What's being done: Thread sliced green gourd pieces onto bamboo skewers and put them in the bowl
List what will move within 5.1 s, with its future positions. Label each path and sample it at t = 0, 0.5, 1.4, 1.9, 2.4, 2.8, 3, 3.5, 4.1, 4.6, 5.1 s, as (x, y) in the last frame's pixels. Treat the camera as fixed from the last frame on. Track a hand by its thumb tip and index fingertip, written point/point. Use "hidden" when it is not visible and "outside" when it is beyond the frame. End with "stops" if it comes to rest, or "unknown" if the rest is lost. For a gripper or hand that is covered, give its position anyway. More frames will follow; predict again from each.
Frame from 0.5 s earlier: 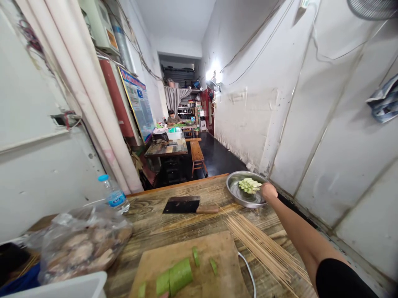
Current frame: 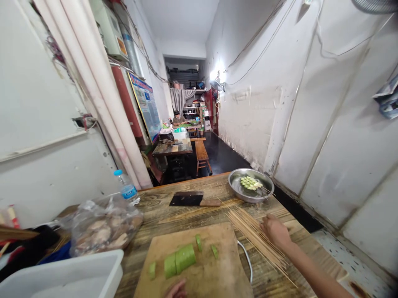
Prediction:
bamboo skewer: hidden hidden (237, 285) (211, 274) (209, 277) (209, 278) (210, 279) (209, 278) (211, 278) (210, 277) (212, 272)
right hand: (262, 223)/(264, 227) (268, 233)/(267, 237) (234, 282)/(228, 274) outside/(211, 278) outside/(209, 280) outside/(209, 280) outside/(208, 280) (215, 297)/(208, 280) (214, 294)/(208, 282) (212, 288)/(204, 276) (214, 282)/(205, 270)

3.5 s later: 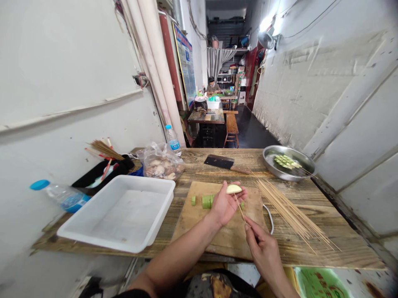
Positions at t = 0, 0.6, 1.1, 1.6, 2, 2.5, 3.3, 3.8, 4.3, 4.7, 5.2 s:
bamboo skewer: (243, 216) (244, 217) (245, 215) (245, 213) (246, 219) (253, 234) (256, 253) (258, 228) (253, 231) (237, 216) (233, 217)
half-moon green gourd slice: (234, 190) (237, 191) (238, 189) (241, 192) (243, 196) (249, 202) (250, 213) (256, 218) (250, 224) (240, 223) (236, 224)
half-moon green gourd slice: (223, 200) (223, 200) (223, 200) (223, 200) (223, 200) (223, 200) (223, 200) (223, 201) (222, 193) (219, 185) (223, 188)
left hand: (226, 181)/(238, 183) (235, 184)/(242, 185) (236, 184)/(243, 185) (239, 185)/(246, 188) (241, 189)/(249, 193) (244, 192)/(255, 198) (247, 205)/(251, 209) (229, 207)/(225, 193) (227, 200)/(225, 189) (215, 184)/(225, 185) (218, 180)/(228, 184)
right hand: (247, 228)/(241, 217) (247, 226)/(240, 219) (247, 222)/(238, 213) (247, 219)/(239, 211) (245, 216)/(237, 209) (250, 213)/(242, 212) (246, 221)/(243, 223) (257, 226)/(253, 228) (253, 232)/(248, 235) (244, 232)/(238, 235) (239, 233)/(234, 237)

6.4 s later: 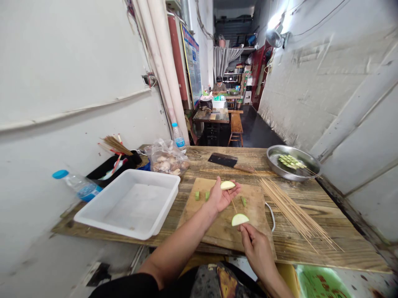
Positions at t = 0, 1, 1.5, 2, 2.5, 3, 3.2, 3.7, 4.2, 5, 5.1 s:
bamboo skewer: (237, 212) (239, 211) (240, 211) (241, 212) (248, 221) (248, 217) (247, 214) (252, 205) (245, 211) (251, 213) (255, 212)
half-moon green gourd slice: (240, 219) (242, 219) (242, 219) (244, 220) (247, 215) (249, 204) (248, 205) (258, 216) (247, 220) (252, 218) (256, 218)
half-moon green gourd slice: (228, 185) (234, 190) (236, 190) (238, 192) (248, 205) (244, 194) (244, 195) (251, 193) (245, 197) (249, 205) (254, 205)
left hand: (219, 177)/(233, 181) (229, 181)/(239, 187) (235, 184)/(239, 187) (238, 187)/(242, 189) (246, 197)/(250, 199) (250, 197)/(253, 199) (248, 196)/(253, 200) (254, 207)/(259, 213) (244, 190)/(246, 193) (237, 191)/(244, 193) (234, 189)/(236, 187)
right hand: (243, 228)/(238, 231) (244, 226)/(239, 232) (244, 228)/(240, 235) (246, 228)/(241, 234) (248, 223)/(241, 226) (250, 227)/(242, 227) (250, 226)/(241, 227) (253, 226)/(244, 225) (248, 232)/(241, 237) (253, 228)/(247, 230) (256, 228)/(250, 230)

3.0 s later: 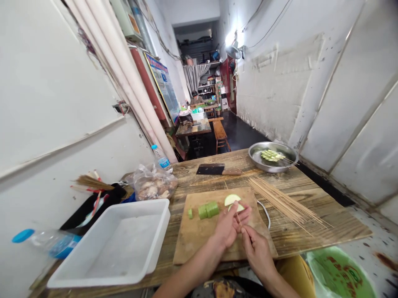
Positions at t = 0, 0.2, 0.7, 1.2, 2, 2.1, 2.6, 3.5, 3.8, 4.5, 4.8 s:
bamboo skewer: (239, 221) (238, 218) (240, 208) (235, 216) (241, 216) (246, 214) (242, 223) (238, 227) (233, 231) stops
half-moon green gourd slice: (238, 208) (237, 209) (247, 217) (239, 225) (243, 221) (248, 220) (245, 229) (241, 233) (237, 238) stops
half-moon green gourd slice: (232, 199) (232, 200) (238, 196) (233, 202) (238, 209) (244, 208) (239, 217) (235, 221) (231, 225) stops
half-moon green gourd slice: (216, 208) (216, 208) (216, 208) (216, 208) (216, 208) (216, 208) (216, 208) (212, 191) (212, 195) stops
left hand: (236, 201)/(241, 202) (234, 200)/(241, 203) (241, 210)/(248, 214) (229, 195)/(233, 198) (224, 199)/(232, 199) (221, 197)/(224, 194) (220, 213)/(218, 202) (210, 191)/(215, 185) (211, 190)/(216, 190) stops
right hand: (243, 231)/(236, 234) (242, 230)/(235, 234) (245, 229)/(237, 231) (241, 237)/(237, 244) (245, 231)/(241, 234) (249, 231)/(245, 234) (247, 237)/(244, 243) (244, 244)/(241, 250) (239, 247)/(238, 256) stops

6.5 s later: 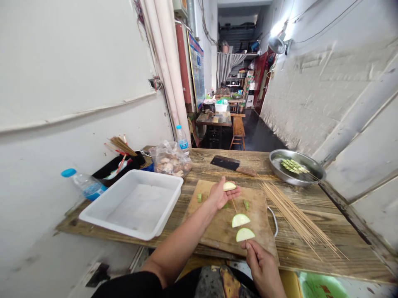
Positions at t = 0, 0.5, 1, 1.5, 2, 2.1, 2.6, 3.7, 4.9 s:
bamboo skewer: (243, 227) (243, 225) (246, 228) (245, 229) (249, 227) (249, 226) (249, 227) (251, 225) (248, 229)
half-moon green gourd slice: (241, 220) (241, 218) (245, 221) (244, 221) (248, 220) (247, 219) (248, 220) (253, 218) (248, 221)
half-moon green gourd slice: (229, 186) (234, 187) (240, 192) (241, 196) (245, 206) (245, 205) (249, 207) (248, 207) (242, 209)
left hand: (225, 176)/(234, 183) (233, 182)/(237, 184) (239, 186)/(243, 188) (241, 190)/(244, 194) (242, 191)/(249, 197) (241, 190)/(248, 195) (251, 198)/(254, 204) (257, 212)/(260, 217) (249, 208)/(252, 213)

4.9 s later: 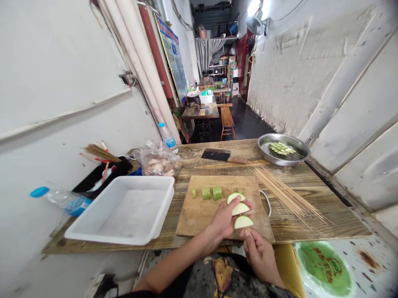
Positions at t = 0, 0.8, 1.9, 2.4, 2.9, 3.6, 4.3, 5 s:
bamboo skewer: (242, 215) (253, 240) (268, 263) (259, 239) (254, 242) (253, 240) (244, 230) (250, 231)
half-moon green gourd slice: (243, 222) (260, 243) (275, 265) (266, 243) (261, 246) (260, 248) (250, 232) (246, 223)
half-moon green gourd slice: (241, 209) (248, 237) (260, 260) (253, 234) (249, 233) (244, 227) (235, 222) (241, 214)
half-moon green gourd slice: (235, 198) (236, 230) (240, 248) (234, 224) (234, 222) (233, 222) (226, 213) (234, 205)
left hand: (241, 196)/(244, 200) (245, 232)/(242, 227) (253, 250)/(249, 245) (254, 238)/(254, 234) (253, 236)/(250, 243) (246, 231)/(245, 237) (255, 237)/(250, 245) (238, 221)/(242, 218)
right hand: (245, 233)/(241, 240) (271, 253)/(259, 247) (287, 271)/(289, 285) (276, 255)/(261, 244) (270, 257)/(256, 244) (269, 257)/(259, 247) (257, 249)/(250, 250) (255, 244)/(249, 239)

